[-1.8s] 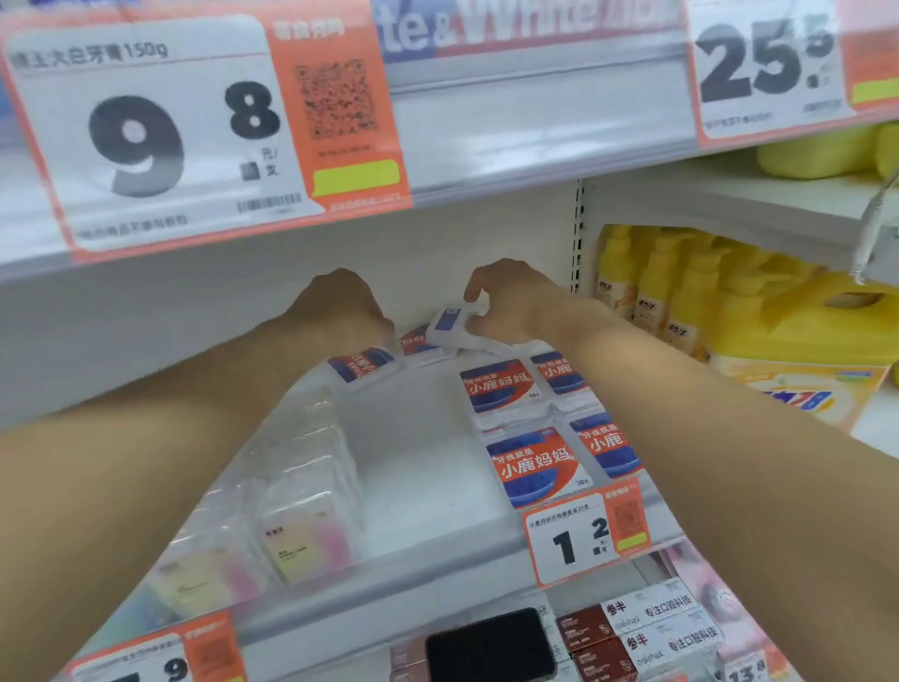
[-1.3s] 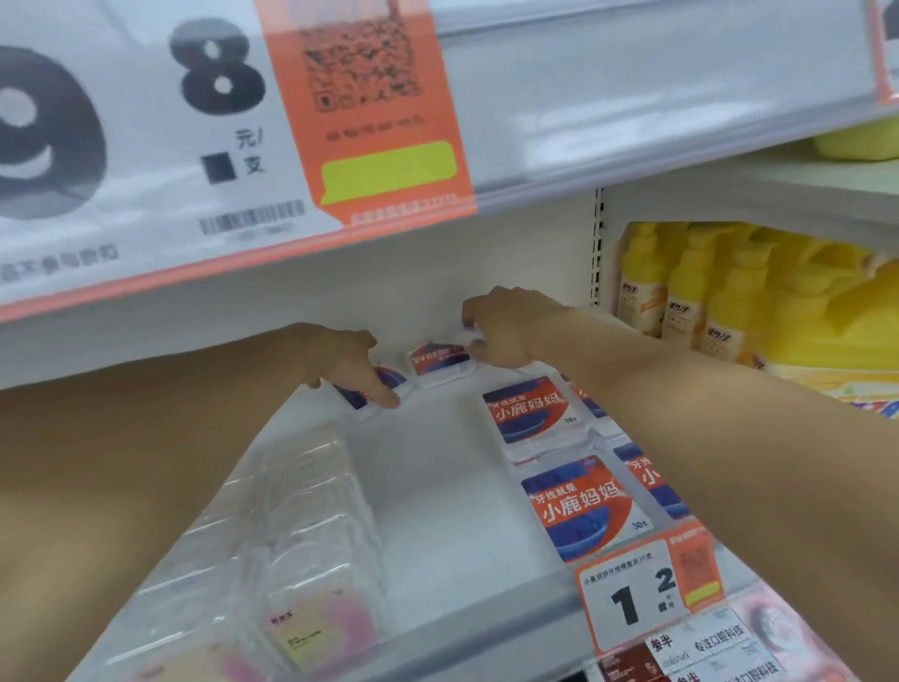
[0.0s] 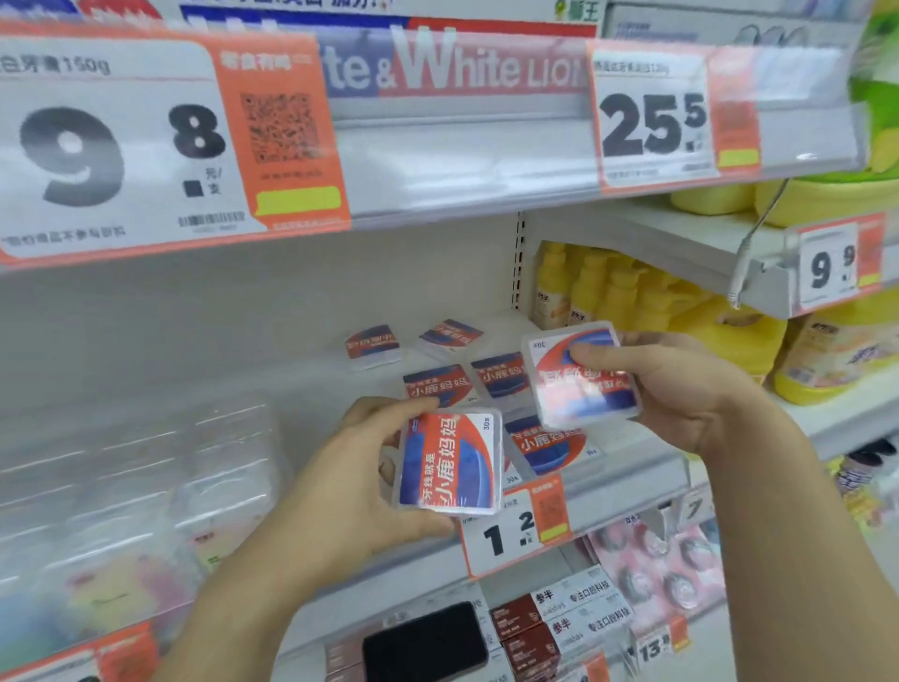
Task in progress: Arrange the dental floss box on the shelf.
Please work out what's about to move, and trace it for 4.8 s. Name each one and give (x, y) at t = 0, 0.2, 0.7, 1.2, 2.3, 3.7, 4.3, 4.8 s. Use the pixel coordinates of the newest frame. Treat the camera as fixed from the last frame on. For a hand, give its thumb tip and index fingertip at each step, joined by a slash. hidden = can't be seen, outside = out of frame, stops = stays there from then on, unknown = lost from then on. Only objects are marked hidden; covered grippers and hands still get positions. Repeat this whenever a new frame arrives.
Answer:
red and blue dental floss box: (449, 461) (443, 481) (469, 475) (474, 464) (473, 460) (483, 448) (474, 451) (474, 451)
red and blue dental floss box: (580, 374) (562, 411) (563, 432) (584, 424) (556, 426) (542, 429) stops
red and blue dental floss box: (372, 346) (372, 346) (372, 346) (372, 346) (372, 346) (372, 346) (397, 338) (374, 345)
red and blue dental floss box: (451, 336) (451, 336) (451, 336) (451, 336) (451, 336) (451, 336) (445, 335) (445, 290)
left hand: (468, 530)/(449, 397) (443, 529)/(454, 428) (500, 516)/(480, 433) (493, 500)/(485, 429) (492, 498)/(481, 425) (476, 418)/(465, 374) (413, 353)/(402, 351) (371, 368)/(354, 318)
right hand: (572, 365)/(569, 358) (544, 389)/(559, 380) (581, 463)/(583, 405) (612, 399)/(606, 370) (582, 471)/(574, 418) (529, 397)/(507, 376) (443, 341)/(448, 326) (440, 304)/(461, 271)

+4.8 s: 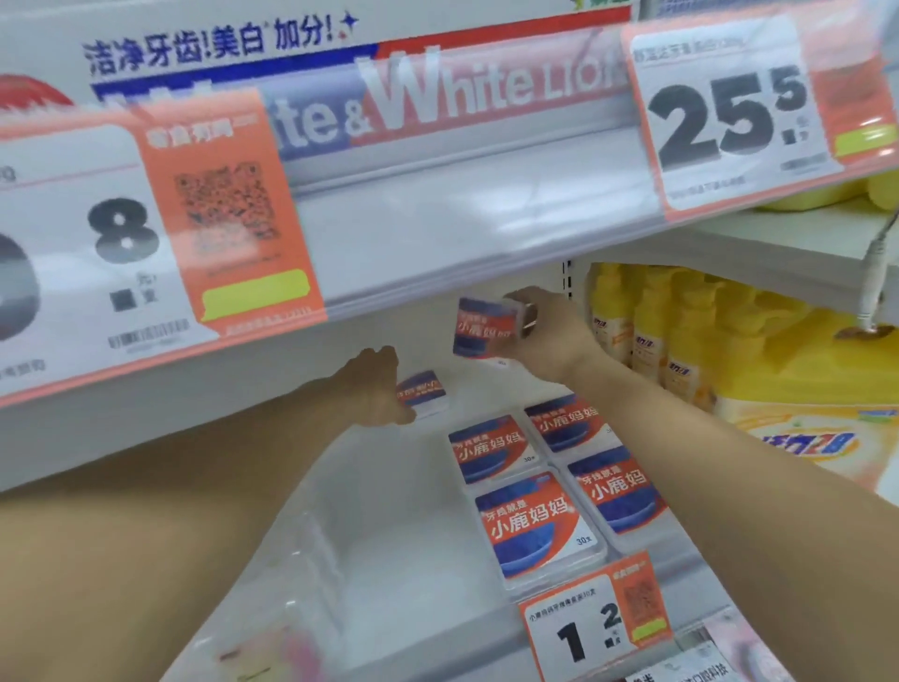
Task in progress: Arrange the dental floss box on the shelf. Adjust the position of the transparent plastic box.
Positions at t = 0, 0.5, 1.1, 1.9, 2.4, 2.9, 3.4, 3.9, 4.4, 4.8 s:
red and blue dental floss box: (419, 392) (417, 401) (504, 420) (532, 497) (531, 509) (533, 511) (536, 508) (526, 501) stops
red and blue dental floss box: (487, 330) (588, 388) (621, 419) (632, 453) (627, 470) (620, 466) stops
left hand: (415, 420)/(395, 367) (429, 439)/(406, 410) (548, 386)/(479, 393) (568, 559)/(509, 470) (548, 575)/(511, 503) (569, 569)/(512, 489) (580, 574)/(494, 459) (277, 601)/(279, 557) (108, 673)/(169, 530) outside
right hand: (482, 347)/(502, 307) (589, 351)/(598, 310) (625, 404)/(634, 358) (677, 491)/(650, 433) (673, 543)/(627, 444) (671, 539)/(615, 439) (619, 523)/(606, 380) (257, 459)/(305, 422) (238, 513)/(296, 454) (230, 498)/(266, 437)

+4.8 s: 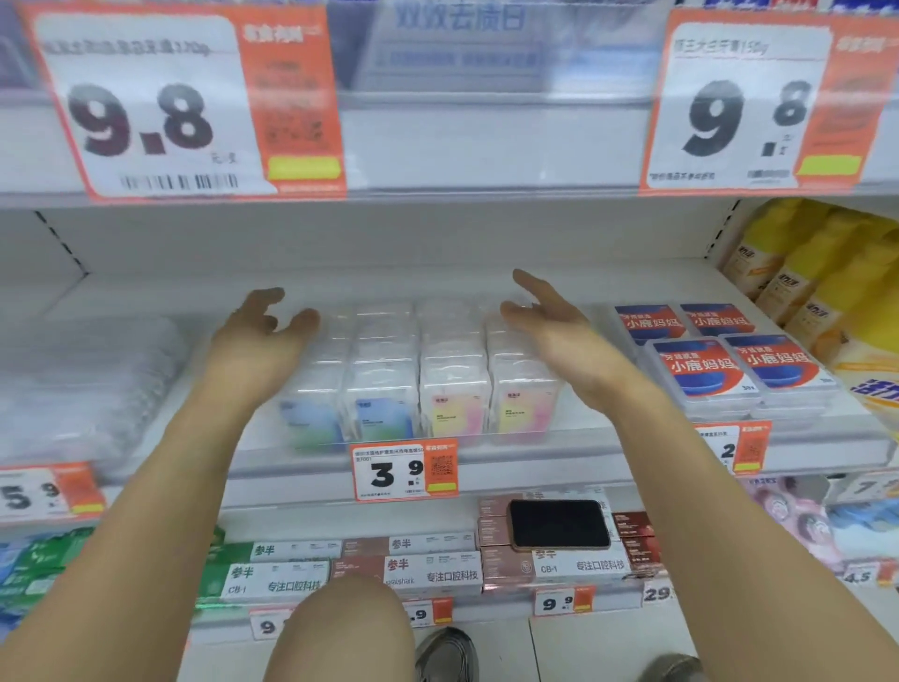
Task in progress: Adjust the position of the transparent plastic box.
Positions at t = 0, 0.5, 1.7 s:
left hand: (318, 308)/(293, 290) (321, 312)/(306, 300) (404, 293)/(381, 321)
right hand: (501, 303)/(508, 268) (491, 311)/(496, 287) (455, 300)/(453, 310)

